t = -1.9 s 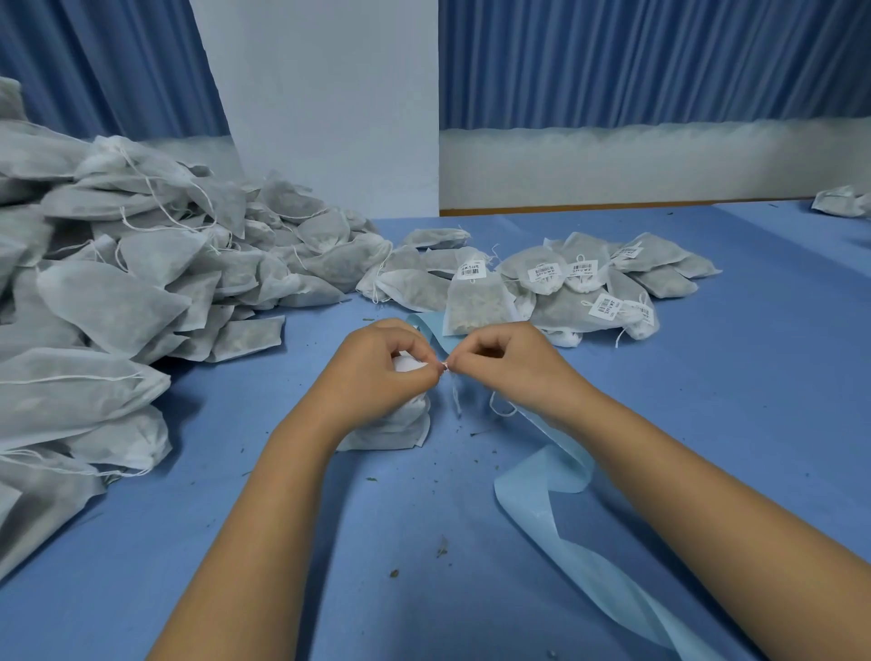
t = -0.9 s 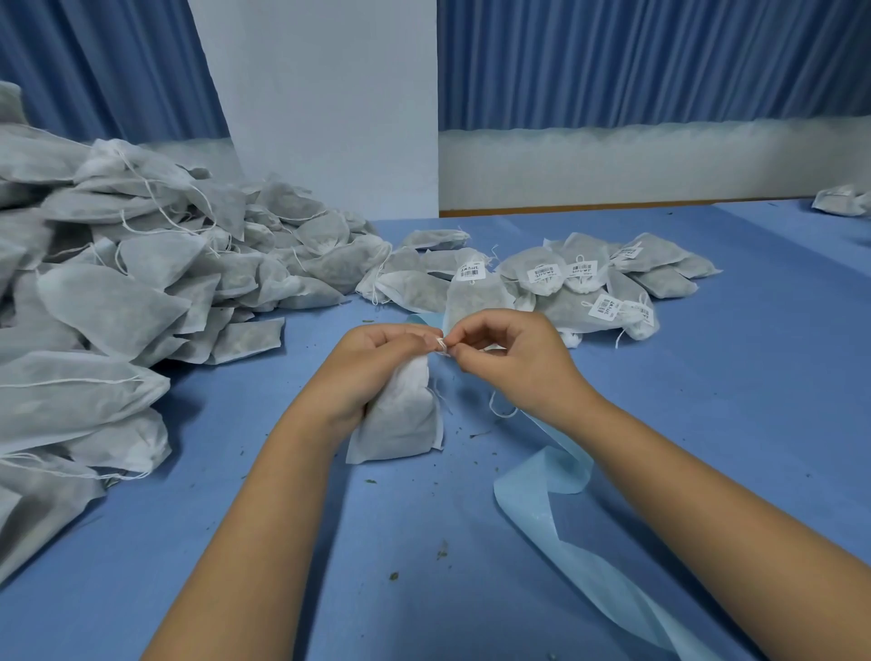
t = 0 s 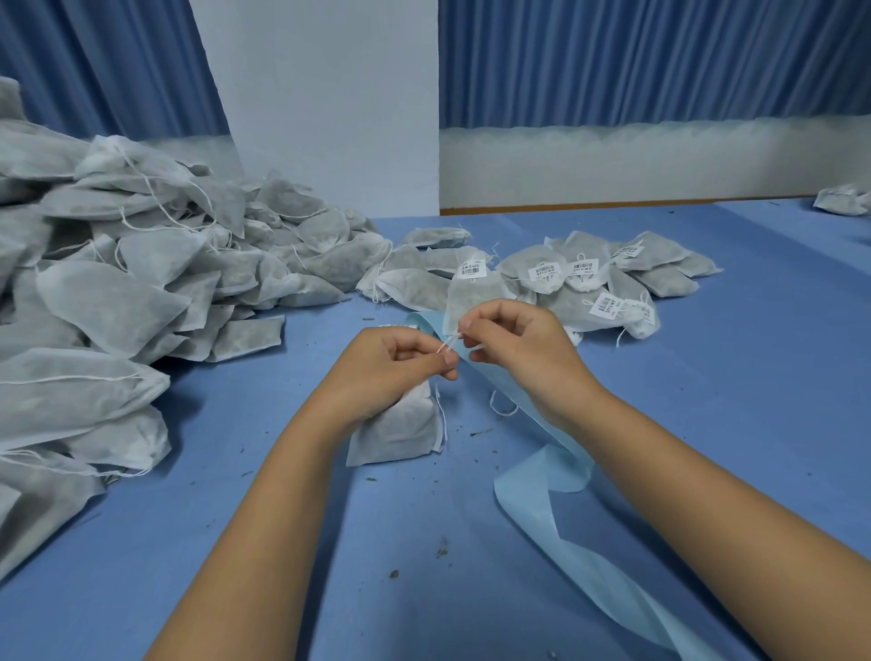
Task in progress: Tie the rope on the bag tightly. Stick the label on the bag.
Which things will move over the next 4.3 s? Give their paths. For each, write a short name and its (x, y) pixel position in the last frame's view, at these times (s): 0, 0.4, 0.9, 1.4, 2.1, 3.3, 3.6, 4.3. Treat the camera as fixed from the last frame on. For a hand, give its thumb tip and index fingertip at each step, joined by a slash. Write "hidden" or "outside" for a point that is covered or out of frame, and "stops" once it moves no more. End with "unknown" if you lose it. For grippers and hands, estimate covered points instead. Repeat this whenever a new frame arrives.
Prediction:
white drawstring sachet: (401, 423) (402, 423) (405, 411) (412, 369) (429, 355) (368, 355) (376, 352) (384, 352)
label roll with blue backing strip: (423, 322) (423, 322) (423, 322) hidden hidden (417, 348) (418, 354) (439, 337)
left hand: (455, 357)/(458, 362) (454, 348)/(457, 358) (444, 340)/(434, 347) (389, 289)/(386, 322) (433, 323)/(438, 336) (376, 328)/(383, 336) (387, 324)/(391, 330) (395, 332)/(402, 335)
right hand: (461, 325)/(458, 328) (487, 306)/(485, 317) (504, 284)/(498, 294) (431, 341)/(431, 344) (440, 339)/(429, 336) (434, 306)/(448, 316) (414, 332)/(432, 332) (439, 356)/(464, 335)

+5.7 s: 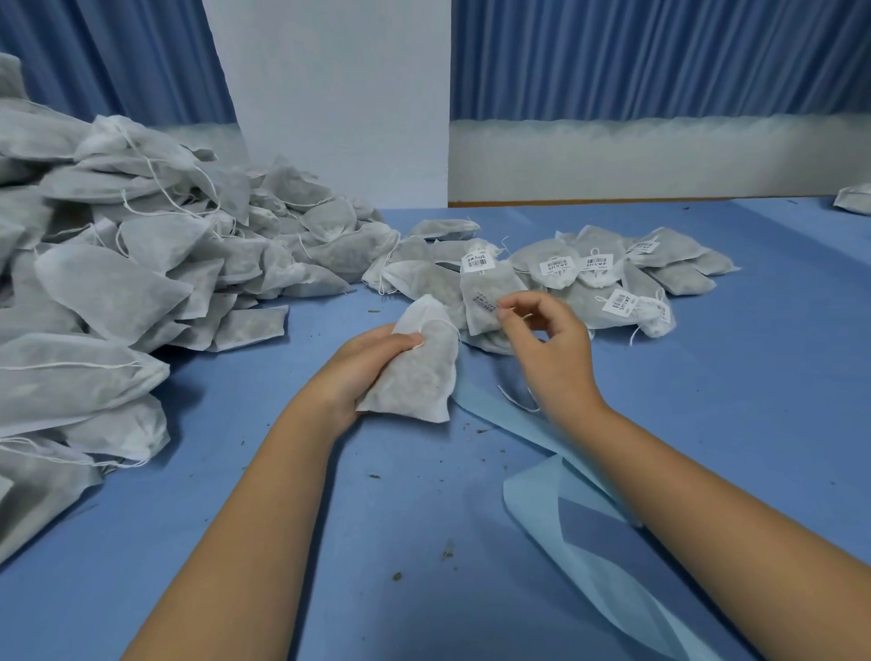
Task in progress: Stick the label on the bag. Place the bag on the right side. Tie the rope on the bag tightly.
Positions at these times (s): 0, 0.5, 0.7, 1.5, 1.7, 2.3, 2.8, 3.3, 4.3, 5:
white drawstring sachet: (418, 368) (441, 383) (440, 387) (441, 393) (439, 384) (453, 257) (528, 288) stops
white drawstring sachet: (250, 327) (250, 327) (250, 327) (250, 327) (250, 327) (250, 327) (250, 327) (250, 327) (283, 345) (366, 382)
label roll with blue backing strip: (470, 394) (491, 403) (493, 405) (466, 324) (497, 405) (352, 321) (349, 333) (341, 333) hidden hidden
white barcode label: (486, 303) (458, 339) (454, 345) (454, 344) (449, 338) (464, 221) (529, 272) stops
left hand: (423, 338)/(433, 339) (453, 355)/(458, 330) (457, 361)/(461, 332) (444, 338)/(459, 346) (440, 334)/(453, 343) (347, 307)/(353, 317) (342, 321)/(329, 357) (318, 316)/(303, 351) (257, 318)/(268, 328) (374, 321)/(366, 347)
right hand: (499, 312)/(498, 308) (470, 328)/(468, 332) (461, 344)/(465, 341) (458, 341)/(455, 348) (455, 336)/(454, 340) (484, 233)/(469, 224) (452, 300)/(458, 287) (367, 259)/(371, 266) (283, 371)/(306, 355) (421, 317)/(402, 316)

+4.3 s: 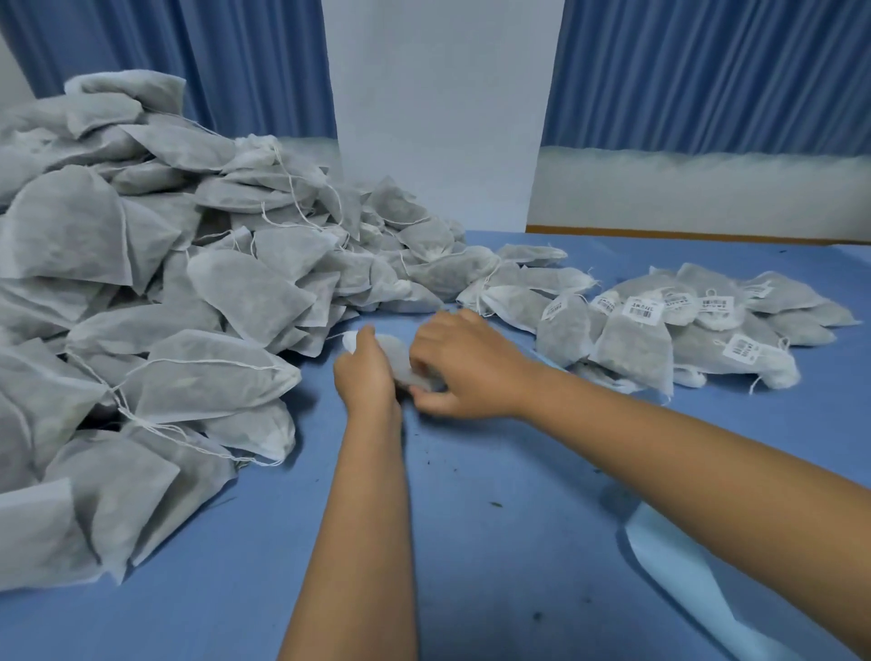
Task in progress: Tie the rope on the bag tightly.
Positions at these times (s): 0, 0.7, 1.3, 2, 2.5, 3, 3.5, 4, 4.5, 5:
white drawstring sachet: (395, 360) (482, 406) (498, 424) (513, 445) (538, 448) (539, 454) (543, 453) (538, 453) stops
left hand: (373, 331)/(383, 342) (497, 346)/(488, 372) (541, 363)/(561, 336) (579, 354)/(596, 361) (578, 353)/(592, 356) (569, 355)/(591, 372) (568, 355)/(583, 375) (565, 363)/(586, 378) (567, 360)/(586, 382) (571, 366)/(579, 384)
right hand: (406, 387)/(426, 373) (548, 347)/(531, 345) (564, 358)/(566, 366) (583, 352)/(582, 353) (594, 345)/(583, 348) (589, 355)/(592, 350) (586, 363)/(593, 359) (578, 379)/(588, 385) (577, 378)/(604, 365) (582, 375)/(567, 378)

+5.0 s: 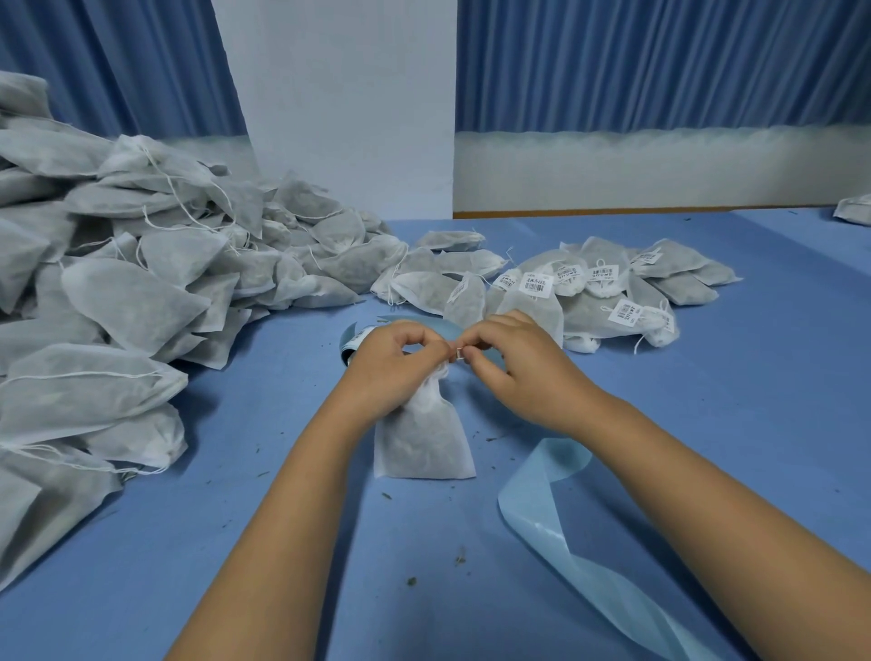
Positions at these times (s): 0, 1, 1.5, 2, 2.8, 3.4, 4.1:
white drawstring sachet: (423, 432) (413, 434) (407, 440) (416, 437) (419, 436) (413, 449) (412, 446)
left hand: (451, 343)/(456, 360) (460, 337)/(460, 351) (457, 352)/(467, 357) (450, 343)/(463, 358) (452, 341)/(463, 351) (477, 365)/(474, 352) (461, 352)/(467, 377)
right hand: (463, 350)/(451, 355) (469, 346)/(456, 351) (467, 354)/(456, 345) (466, 352)/(452, 346) (460, 346)/(451, 343) (472, 332)/(467, 342) (486, 317)/(481, 328)

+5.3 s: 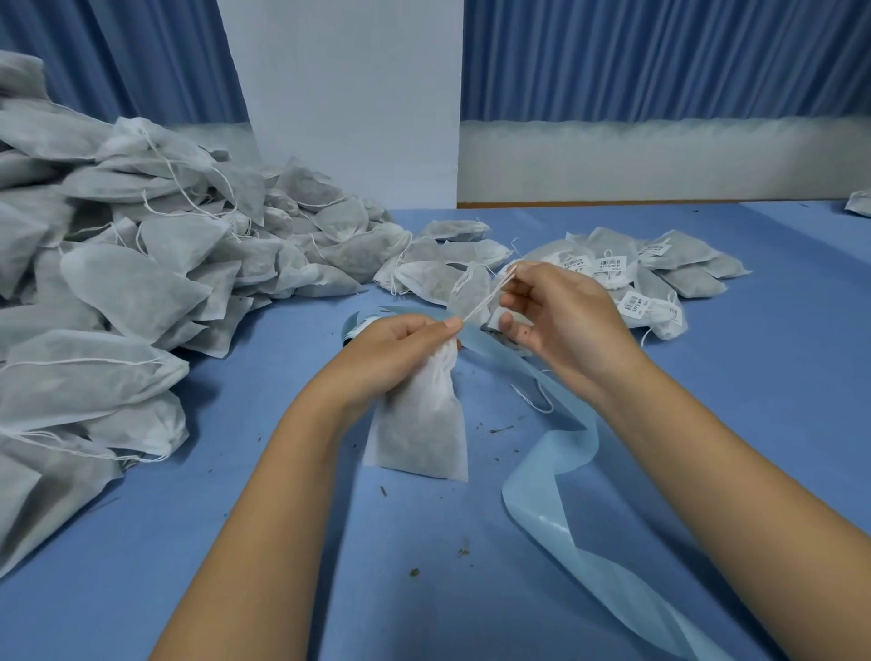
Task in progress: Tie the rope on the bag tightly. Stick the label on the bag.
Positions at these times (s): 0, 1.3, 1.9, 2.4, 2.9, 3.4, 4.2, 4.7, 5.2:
white drawstring sachet: (419, 418) (453, 358) (357, 348) (337, 354) (324, 341) (364, 350) (384, 354) (384, 355) (376, 349)
label roll with blue backing strip: (358, 328) (358, 328) (358, 328) (372, 334) (370, 338) (408, 338) (429, 355) stops
white barcode label: hidden hidden hidden hidden (375, 331) (411, 334) (434, 353) stops
left hand: (459, 323)/(461, 353) (436, 303)/(449, 325) (357, 321)/(356, 326) (333, 333)/(331, 338) (333, 331)/(346, 325) (371, 327)/(383, 324) (393, 336)/(401, 333) (396, 338)/(404, 332) (391, 345)/(415, 337)
right hand: (511, 270)/(506, 278) (465, 325)/(455, 326) (456, 283)/(450, 291) (389, 300)/(426, 308) (392, 352)/(407, 336) (416, 321)/(437, 318) (449, 348)/(442, 344) (442, 355)/(440, 346) (442, 356)/(441, 343)

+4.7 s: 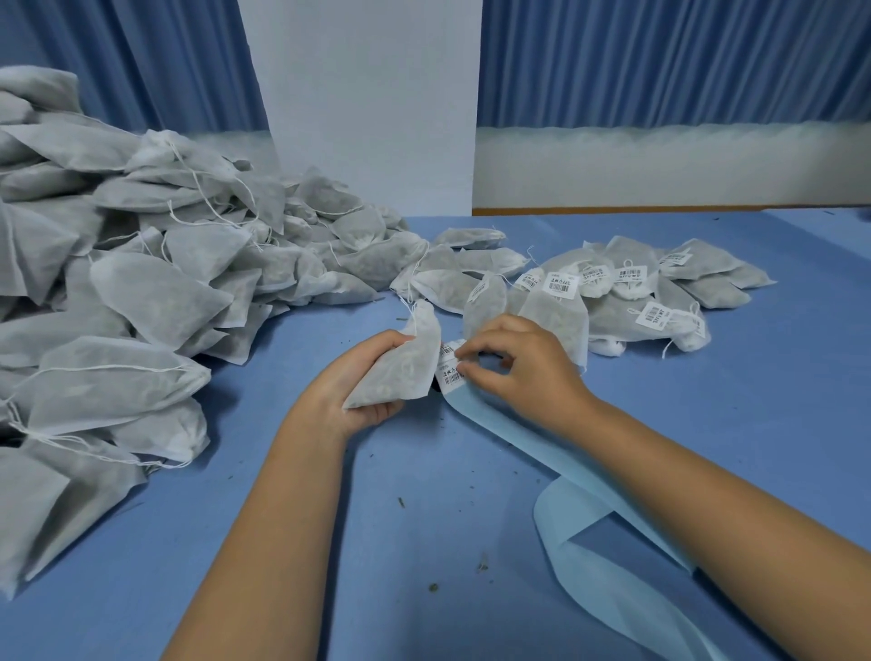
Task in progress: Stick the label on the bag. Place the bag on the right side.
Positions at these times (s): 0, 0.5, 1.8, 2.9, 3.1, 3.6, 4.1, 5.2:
white drawstring sachet: (401, 364) (393, 358) (447, 383) (449, 392) (451, 389) (451, 389) (448, 384) (514, 305)
label roll with blue backing strip: (450, 368) (447, 363) (507, 422) (509, 399) (512, 402) (512, 402) (510, 399) (392, 343)
white barcode label: (450, 368) (449, 362) hidden (453, 354) (456, 348) (460, 345) (453, 345) hidden
left hand: (414, 347)/(421, 341) (408, 354)/(432, 346) (454, 361)/(447, 373) (448, 345)/(458, 357) (446, 342)/(459, 355) (453, 340)/(461, 361) (449, 344)/(456, 356) (379, 356)/(388, 340)
right hand: (460, 366)/(457, 356) (459, 367)/(458, 353) (474, 301)/(486, 274) (452, 349)/(471, 327) (460, 338)/(470, 350) (453, 354)/(478, 332) (465, 326)/(477, 326) (483, 315)/(513, 293)

